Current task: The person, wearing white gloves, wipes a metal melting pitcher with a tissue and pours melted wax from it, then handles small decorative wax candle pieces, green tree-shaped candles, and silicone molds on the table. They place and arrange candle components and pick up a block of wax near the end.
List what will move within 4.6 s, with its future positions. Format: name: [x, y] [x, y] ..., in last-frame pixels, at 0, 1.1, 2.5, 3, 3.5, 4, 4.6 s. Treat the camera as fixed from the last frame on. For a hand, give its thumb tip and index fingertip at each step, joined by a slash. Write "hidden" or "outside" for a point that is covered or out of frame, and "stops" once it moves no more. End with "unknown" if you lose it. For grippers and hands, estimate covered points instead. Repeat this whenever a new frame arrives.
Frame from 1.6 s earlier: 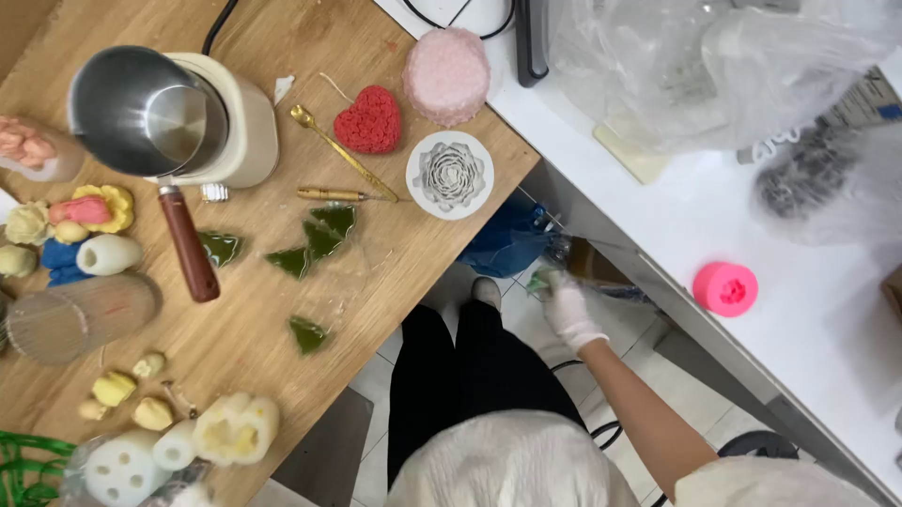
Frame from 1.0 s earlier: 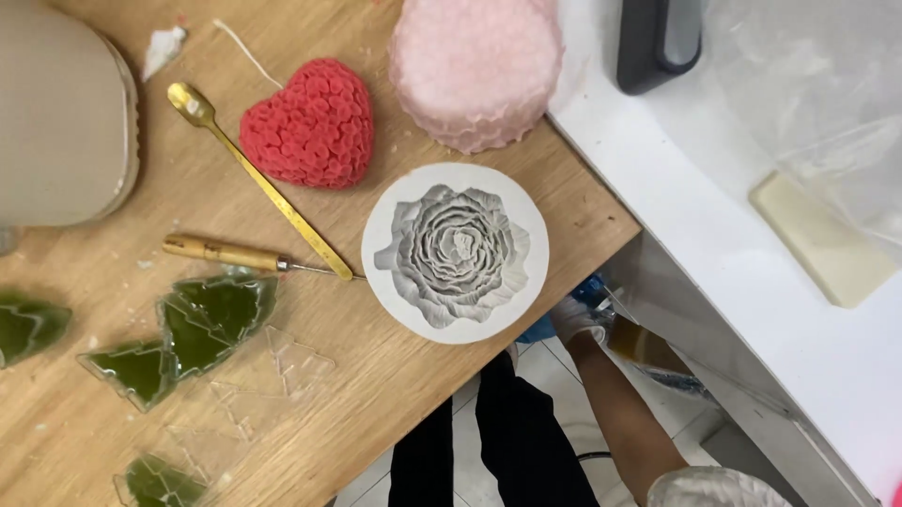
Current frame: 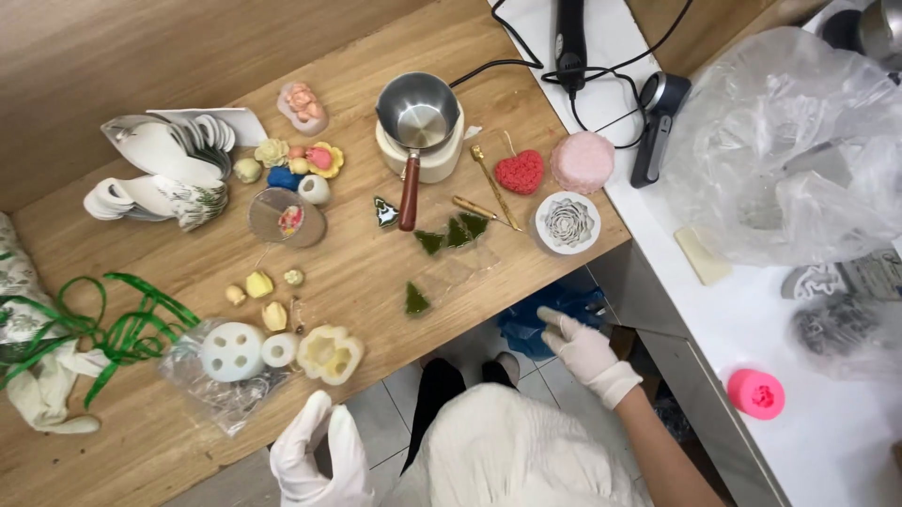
left hand: [339, 417]/[316, 405] [403, 295]/[405, 330] [377, 363]/[368, 346] outside outside outside unknown
right hand: [547, 339]/[544, 314] [514, 157]/[544, 174] [479, 169]/[457, 166] outside outside unknown

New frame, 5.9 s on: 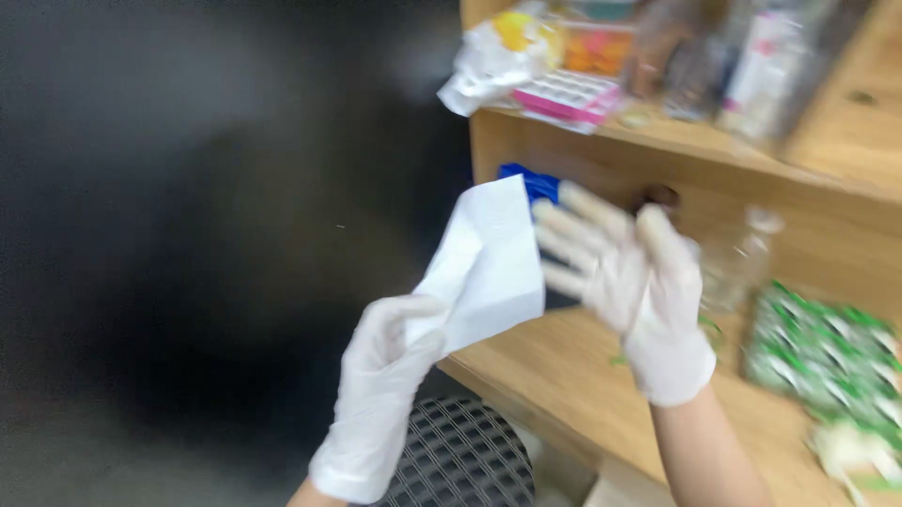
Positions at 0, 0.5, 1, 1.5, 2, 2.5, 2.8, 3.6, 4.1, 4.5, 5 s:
white tissue sheet: [486, 263] outside outside hidden outside outside outside outside outside outside outside
left hand: [443, 337]/[440, 301] outside outside outside outside outside outside outside outside outside outside
right hand: [640, 213]/[570, 195] outside outside outside outside outside outside outside outside outside outside

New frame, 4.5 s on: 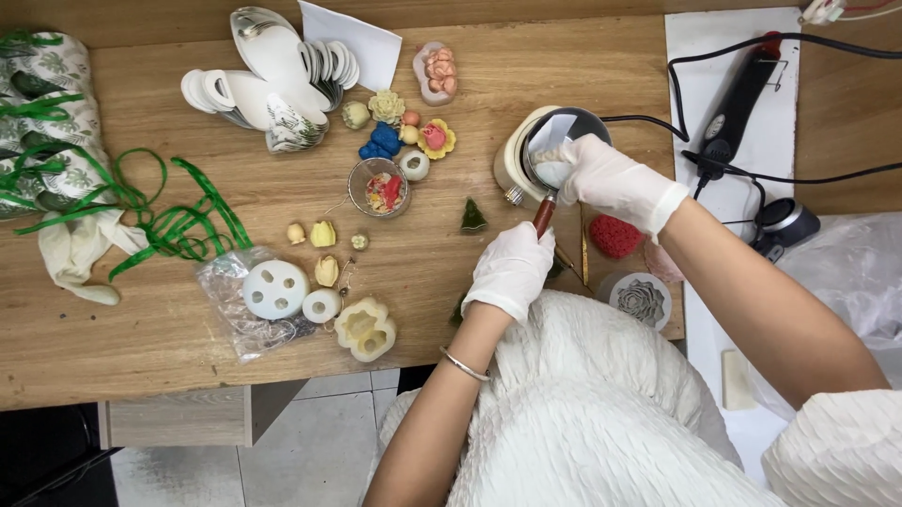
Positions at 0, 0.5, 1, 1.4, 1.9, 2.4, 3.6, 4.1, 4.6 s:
steel melting pitcher with wooden handle: [562, 146] [565, 151] [553, 162] [574, 143] [560, 151] [564, 161] [570, 145] stops
white tissue sheet: [550, 146] [582, 137] [541, 143] [520, 154] [545, 176] [572, 164] [656, 206] [656, 218] [643, 220]
left hand: [550, 230]/[534, 244] [550, 227]/[534, 239] [548, 235]/[535, 246] [548, 239]/[535, 246] [544, 237]/[535, 246] [516, 231]/[508, 234] [546, 217]/[519, 230] stops
right hand: [564, 203]/[542, 183] [602, 148]/[587, 126] [544, 157]/[548, 152] [524, 153]/[529, 152] [549, 196]/[548, 187] [612, 183]/[594, 174] [642, 206]/[657, 191] [645, 215]/[652, 211] [636, 220]/[642, 210]

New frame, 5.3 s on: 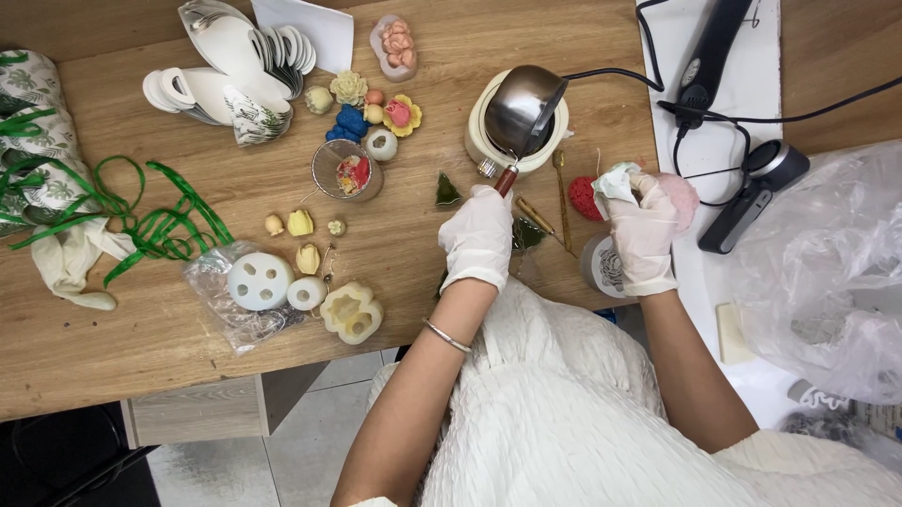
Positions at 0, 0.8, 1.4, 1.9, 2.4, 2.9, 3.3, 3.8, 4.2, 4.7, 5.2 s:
steel melting pitcher with wooden handle: [523, 111] [522, 111] [520, 110] [546, 109] [518, 109] [518, 117] [547, 96] [550, 86] [551, 85] [550, 83] [561, 73]
white tissue sheet: [615, 183] [609, 183] [621, 179] [590, 112] [551, 150] [645, 179] [685, 186] [682, 195] [678, 200] [674, 202] [663, 207]
left hand: [511, 191]/[483, 203] [508, 192]/[482, 205] [512, 191]/[487, 205] [544, 217]/[516, 232] [529, 214]/[507, 229] [521, 193]/[499, 213] [527, 147]/[523, 146] [527, 138]/[530, 135] [526, 139]/[527, 136] [532, 126]/[523, 130] [539, 124]/[536, 120]
right hand: [606, 184]/[612, 173] [600, 184]/[606, 172] [610, 178]/[617, 170] [588, 93]/[595, 114] [541, 152]/[546, 145] [633, 179]/[635, 176] [679, 188]/[674, 182] [682, 194]/[675, 190] [676, 197]/[671, 199] [671, 200]/[666, 202] [659, 208]/[653, 207]

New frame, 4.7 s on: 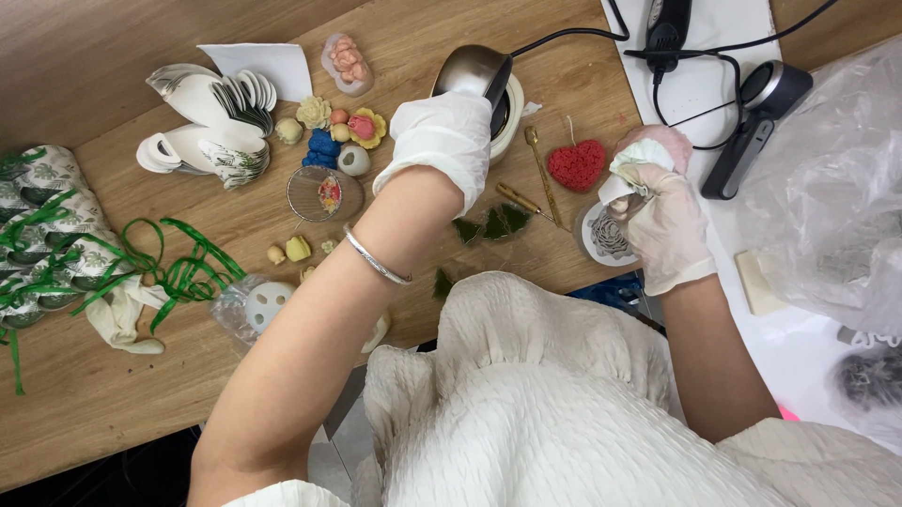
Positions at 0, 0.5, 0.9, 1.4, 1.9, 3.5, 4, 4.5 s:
steel melting pitcher with wooden handle: [472, 76] [479, 64] [492, 50] [499, 48] [439, 144] hidden hidden hidden
white tissue sheet: [636, 166] [629, 173] [628, 176] [607, 171] hidden [643, 172] stops
left hand: [464, 124]/[461, 129] [470, 120]/[469, 117] [479, 111]/[480, 92] [474, 109]/[475, 94] [434, 203]/[411, 200] [498, 102]/[499, 83] unknown
right hand: [632, 165]/[628, 168] [625, 175]/[618, 175] [626, 178]/[615, 180] [601, 170]/[612, 154] [483, 160]/[467, 148] [638, 188]/[640, 173] [642, 184]/[642, 169] [635, 189]/[633, 177]

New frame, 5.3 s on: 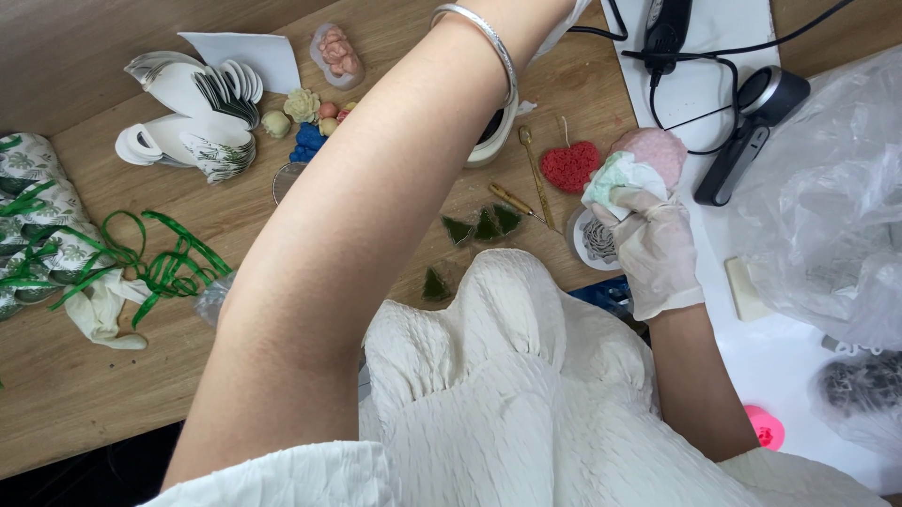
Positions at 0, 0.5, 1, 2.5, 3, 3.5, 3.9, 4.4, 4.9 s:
steel melting pitcher with wooden handle: hidden hidden hidden [452, 118] [451, 129] [493, 131] [464, 120] [453, 106] [449, 99]
white tissue sheet: [620, 183] [620, 185] [547, 127] hidden [597, 152] [649, 185] [634, 199] [643, 218] [645, 223]
right hand: [622, 194]/[621, 164] [622, 196]/[622, 163] [522, 165]/[516, 150] [519, 115]/[489, 94] [596, 170]/[589, 123] [648, 198]/[641, 159] [633, 214]/[626, 176] [644, 231]/[637, 198] [647, 237]/[643, 203]

